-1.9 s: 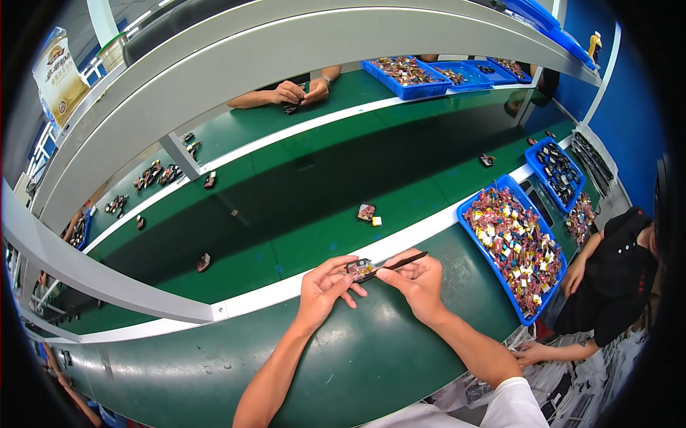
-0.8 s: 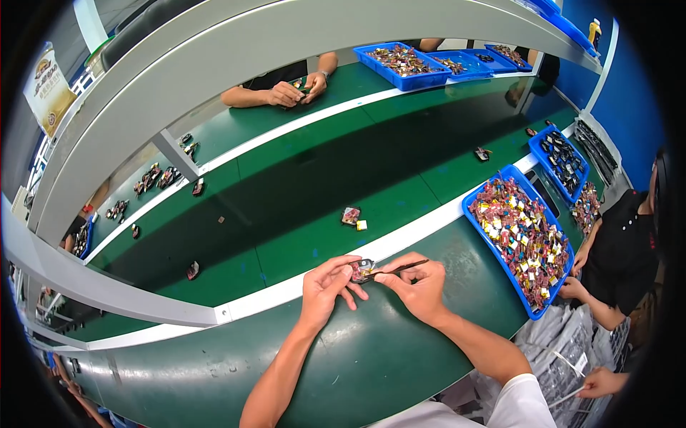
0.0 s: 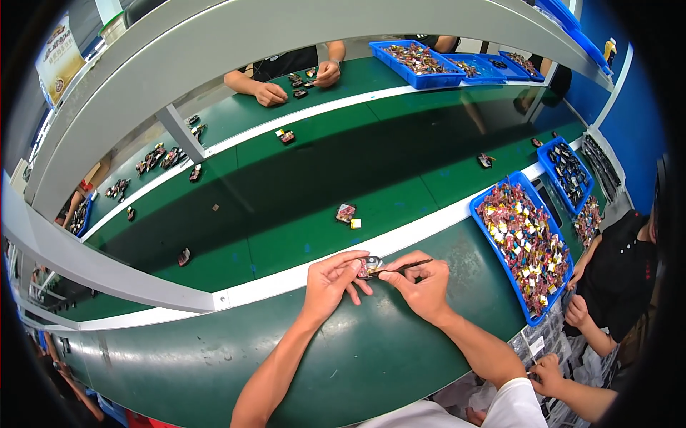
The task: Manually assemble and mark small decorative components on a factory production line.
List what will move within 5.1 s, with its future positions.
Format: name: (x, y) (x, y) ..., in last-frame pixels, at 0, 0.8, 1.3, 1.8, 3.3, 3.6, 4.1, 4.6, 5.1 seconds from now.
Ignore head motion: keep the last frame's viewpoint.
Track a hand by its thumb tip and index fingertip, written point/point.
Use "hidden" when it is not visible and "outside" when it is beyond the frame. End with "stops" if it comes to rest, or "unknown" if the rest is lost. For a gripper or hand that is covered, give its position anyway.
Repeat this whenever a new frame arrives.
black tweezers: (405, 266) (404, 269) (399, 279) (395, 285) (391, 251) (415, 242) (403, 258) stops
small black casing with circuit board and battery: (370, 266) (367, 266) (369, 268) (379, 281) hidden (195, 251) stops
small black casing with circuit board and battery: (346, 214) (346, 214) (346, 214) (346, 214) (282, 250) (347, 252) (359, 266) (361, 268) (365, 269)
left hand: (358, 262)/(368, 255) (358, 262)/(366, 252) (366, 266)/(370, 255) (366, 266)/(367, 258) (267, 240)/(261, 238) (333, 244)/(334, 242) (353, 255)/(355, 255) (358, 257)/(358, 257) (361, 261)/(360, 259)
right hand: (385, 273)/(391, 272) (385, 274)/(391, 272) (384, 278)/(386, 277) (379, 281)/(380, 282) (377, 257)/(383, 248) (403, 248)/(410, 238) (389, 266)/(395, 258) stops

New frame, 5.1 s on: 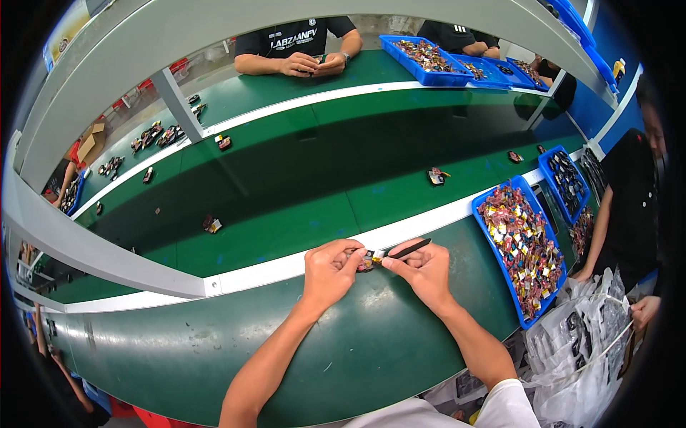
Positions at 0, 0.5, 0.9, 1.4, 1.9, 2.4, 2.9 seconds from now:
right hand: (387, 259)/(392, 253) (392, 257)/(396, 248) (392, 258)/(397, 247) (396, 252)/(403, 244) (388, 262)/(395, 258) stops

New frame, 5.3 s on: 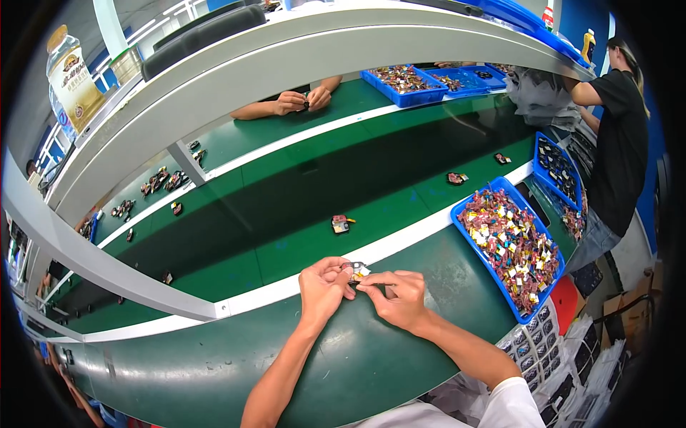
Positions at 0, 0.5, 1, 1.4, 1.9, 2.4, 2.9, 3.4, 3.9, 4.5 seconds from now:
black tweezers: (379, 286) (384, 271) (372, 271) (370, 274) (392, 260) (385, 266) (388, 264) stops
small black casing with circuit board and battery: (357, 273) (269, 237) (246, 251) stops
small black casing with circuit board and battery: (341, 225) (341, 225) (327, 230) (322, 237) (345, 265) (351, 267) (353, 265) (355, 267) stops
left hand: (350, 268)/(350, 264) (264, 218)/(257, 217) (314, 225)/(311, 219) (310, 233)/(306, 230) (337, 261)/(339, 259) (346, 266)/(348, 263) (349, 267)/(348, 264) (351, 268)/(350, 264) stops
right hand: (366, 284)/(367, 283) (371, 271)/(376, 266) (364, 275)/(369, 269) (361, 277)/(366, 271) (377, 267)/(383, 261) (372, 274)/(377, 266) stops

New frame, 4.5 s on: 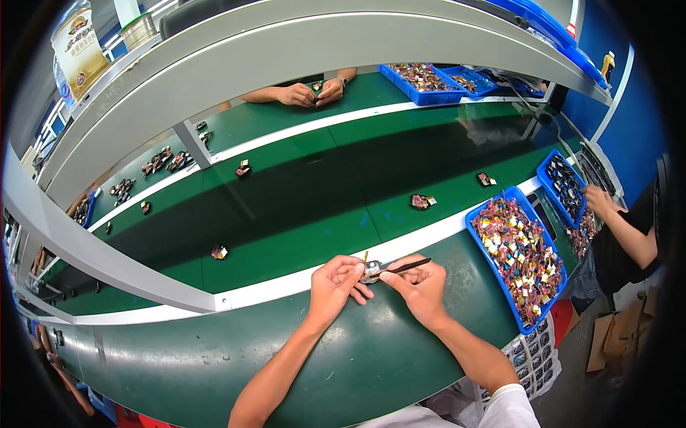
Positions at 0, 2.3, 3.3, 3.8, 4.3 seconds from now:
black tweezers: (404, 267) (402, 271) (396, 279) (393, 283) (385, 270)
small black casing with circuit board and battery: (370, 271) (368, 270) (368, 272) (369, 272) (300, 240)
left hand: (362, 265)/(365, 264) (358, 266)/(361, 263) (358, 266)/(362, 266) (367, 274)/(365, 266) (296, 239)/(294, 235)
right hand: (385, 273)/(391, 268) (383, 275)/(389, 272) (381, 283)/(388, 283) (380, 284)/(384, 281) (372, 273)/(379, 265)

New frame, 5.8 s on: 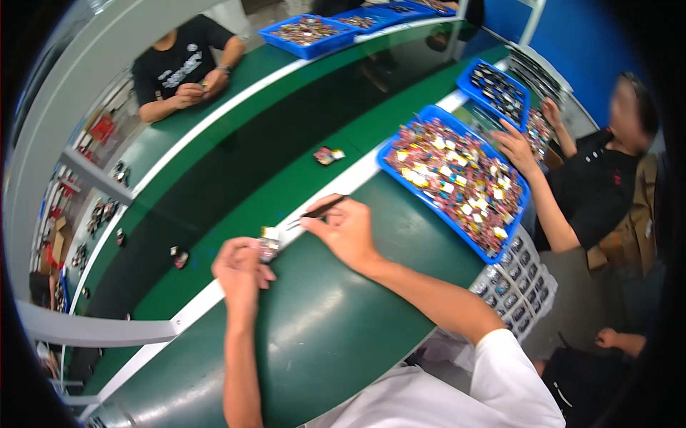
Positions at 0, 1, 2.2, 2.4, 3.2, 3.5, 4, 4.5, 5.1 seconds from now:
black tweezers: (319, 211) (323, 231) (324, 232) (323, 234) (324, 240) (319, 238) (316, 247) (304, 258) (291, 255)
small black casing with circuit board and battery: (268, 246) (283, 250) (285, 251) (286, 252) (284, 251) (287, 254) (286, 254) (281, 253) (274, 251)
left hand: (254, 245)/(257, 243) (285, 246)/(285, 245) (284, 249)/(288, 242) (284, 248)/(287, 242) (279, 247)/(284, 242) (281, 247)/(287, 244) (277, 247)/(285, 246) (278, 255)/(274, 248) (269, 249)/(266, 247)
right hand: (303, 221)/(310, 210) (312, 242)/(315, 232) (309, 247)/(313, 239) (308, 247)/(313, 240) (308, 251)/(313, 245) (305, 250)/(310, 243) (303, 258)/(309, 253) (292, 267)/(291, 262) (284, 267)/(285, 266)

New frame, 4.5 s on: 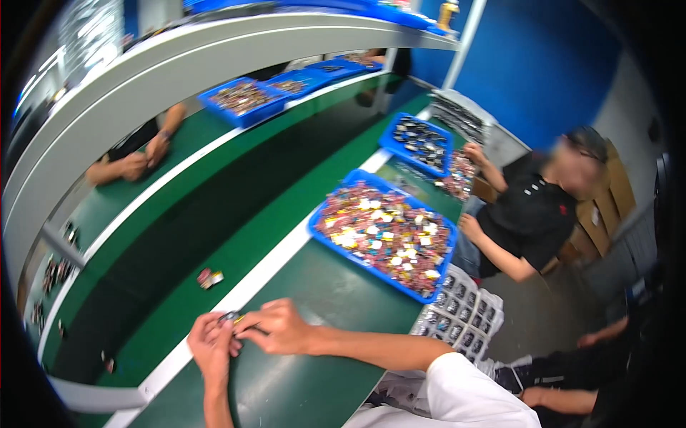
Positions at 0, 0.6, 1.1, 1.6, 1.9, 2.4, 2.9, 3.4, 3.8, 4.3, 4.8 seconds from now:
black tweezers: (253, 324) (241, 322) (235, 325) (230, 327) (227, 331) (254, 320) (232, 316) (224, 317) (227, 317) stops
small black casing with circuit board and battery: (232, 321) (224, 320) (228, 320) (132, 311) (118, 322) (138, 319) hidden hidden hidden hidden hidden
small black casing with circuit board and battery: (208, 279) (208, 279) (208, 279) (208, 279) (208, 279) (188, 302) (184, 309) (183, 321) (220, 316) (246, 321) (249, 323)
left hand: (229, 323)/(224, 316) (219, 318)/(216, 317) (218, 321)/(215, 316) (131, 307)/(127, 303) (120, 321)/(116, 322) (177, 292)/(176, 296) (164, 295)/(160, 293) (153, 307)/(156, 303) (180, 307)/(183, 304) (196, 313)/(195, 304) (198, 316)/(196, 307)
right hand: (244, 333)/(242, 328) (237, 334)/(237, 333) (236, 334)/(236, 333) (230, 333)/(234, 329) (233, 336)/(234, 328) (247, 325)/(249, 321) (236, 328)/(235, 319) (228, 328)/(229, 321) (232, 329)/(231, 320) stops

